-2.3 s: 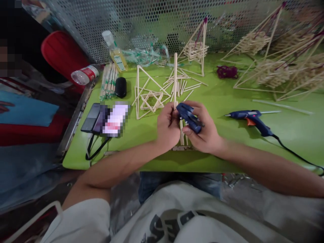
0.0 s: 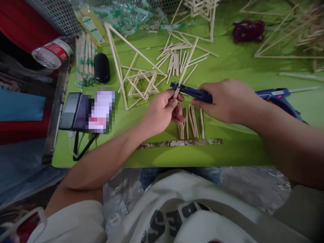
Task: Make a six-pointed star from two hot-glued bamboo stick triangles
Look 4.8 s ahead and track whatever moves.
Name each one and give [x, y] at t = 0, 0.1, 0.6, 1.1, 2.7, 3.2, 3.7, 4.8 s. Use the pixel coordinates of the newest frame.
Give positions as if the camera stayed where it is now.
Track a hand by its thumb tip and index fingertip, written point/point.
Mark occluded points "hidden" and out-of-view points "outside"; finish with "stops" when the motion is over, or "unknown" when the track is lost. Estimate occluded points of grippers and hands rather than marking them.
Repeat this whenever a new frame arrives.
dark blue cutting pliers: [196, 94] [196, 94] [195, 93] [188, 83] [224, 72] stops
pair of long bamboo sticks: [185, 70] [185, 70] [189, 69] [187, 62] [197, 102] [194, 101] [174, 110] [155, 113]
left hand: [181, 95]/[180, 103] [181, 95]/[180, 102] [180, 95]/[181, 101] [178, 90]/[179, 96] [176, 100]/[179, 104] [176, 94]/[181, 97] [166, 110]/[162, 117] [161, 118]/[156, 117]
right hand: [194, 101]/[203, 100] [192, 101]/[203, 102] [189, 100]/[202, 101] [188, 81]/[199, 99] [320, 68]/[318, 70] [313, 70]/[311, 70] unknown

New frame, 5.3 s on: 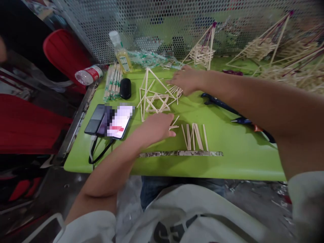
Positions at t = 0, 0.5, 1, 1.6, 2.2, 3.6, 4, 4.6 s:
pair of long bamboo sticks: [174, 124] [172, 137] stops
bundle of short bamboo sticks: [177, 90] [178, 94] [177, 93] [185, 84] [198, 71] [185, 102] [185, 102] [185, 107]
left hand: [173, 134]/[170, 124] [177, 118]/[172, 119] [172, 123]/[173, 127] [174, 126]/[168, 128] [176, 115]/[175, 117] [185, 102]/[186, 95] [192, 101]/[183, 89] [193, 107]/[189, 105]
right hand: [182, 93]/[168, 83] [184, 99]/[180, 94] [179, 99]/[177, 93] unknown

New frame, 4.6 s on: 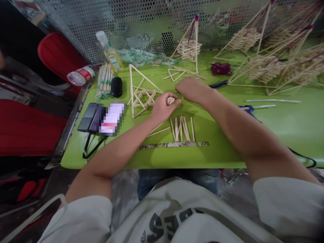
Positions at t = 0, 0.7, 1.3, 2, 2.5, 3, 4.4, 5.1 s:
bundle of short bamboo sticks: [170, 101] [165, 96] [165, 97] [166, 98] [165, 101] [164, 101] [163, 99] [164, 98]
left hand: [180, 101]/[176, 99] [179, 99]/[167, 89] [178, 94]/[172, 87] [182, 99]/[171, 104] [177, 101]/[174, 105] [176, 98]/[174, 104] [174, 94]/[172, 103] [174, 95]/[168, 102]
right hand: [180, 91]/[180, 93] [163, 99]/[167, 95] [173, 79]/[179, 82] [167, 100]/[171, 97] [167, 94]/[169, 96] [193, 78]/[198, 75] [169, 93]/[174, 94] [178, 85]/[177, 79]

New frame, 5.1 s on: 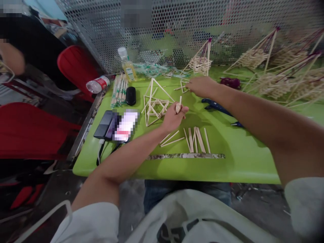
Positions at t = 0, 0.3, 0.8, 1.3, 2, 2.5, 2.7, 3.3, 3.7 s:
right hand: [188, 95]/[187, 90] [185, 95]/[185, 95] [184, 88]/[184, 82] [184, 87]/[184, 80] [183, 90]/[182, 86] [188, 92]/[188, 88] [187, 89]/[188, 83] [182, 82]/[193, 86] [185, 110]/[186, 113]

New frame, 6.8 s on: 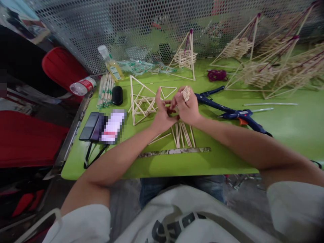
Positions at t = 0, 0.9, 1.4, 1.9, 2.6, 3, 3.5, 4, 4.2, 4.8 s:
pair of long bamboo sticks: [160, 138] [160, 138] [160, 138] [160, 138] [168, 128] hidden hidden hidden hidden hidden
bundle of short bamboo sticks: [186, 95] [178, 83] [164, 79] [172, 82] stops
bunch of medium-length bamboo sticks: [183, 135] [183, 135] [183, 135] [183, 135] [182, 135] [178, 127] [163, 119] [159, 113] [163, 112] [169, 106]
left hand: [181, 114]/[161, 87] [174, 115]/[175, 114] [176, 120]/[176, 126] [166, 116]/[166, 120] [165, 132]/[163, 136] [179, 140]/[172, 133] [154, 123]/[156, 120] [154, 119]/[153, 121] [154, 118]/[156, 120] [163, 108]/[167, 111]
right hand: [177, 92]/[174, 96] [169, 86]/[177, 88] [159, 85]/[166, 80] unknown

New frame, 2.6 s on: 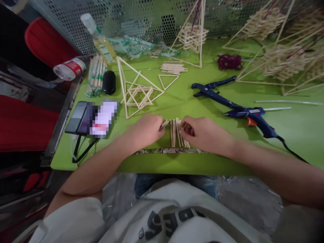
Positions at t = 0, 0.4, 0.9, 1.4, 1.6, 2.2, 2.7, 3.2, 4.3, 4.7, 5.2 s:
bunch of medium-length bamboo sticks: [179, 134] [175, 124] [160, 113] [155, 106] [159, 106] [167, 98] [167, 96] [157, 100] stops
three cut bamboo sticks: hidden hidden hidden hidden hidden hidden hidden [182, 115] [179, 120] stops
left hand: [160, 128]/[158, 132] [175, 138]/[168, 129] [149, 117]/[152, 113] [149, 112]/[149, 114] [149, 111]/[152, 114] [160, 101]/[165, 104] [162, 97]/[167, 100] [184, 121]/[182, 127] [181, 124]/[176, 133] [179, 123]/[172, 132] [178, 125]/[169, 135]
right hand: [181, 132]/[185, 131] [183, 132]/[179, 133] [183, 120]/[182, 123] [186, 121]/[186, 125] [186, 121]/[187, 124] [185, 112]/[186, 114] [185, 112]/[186, 114] [177, 115]/[181, 121] [173, 118]/[180, 126] [173, 117]/[182, 126] [179, 101]/[180, 102]

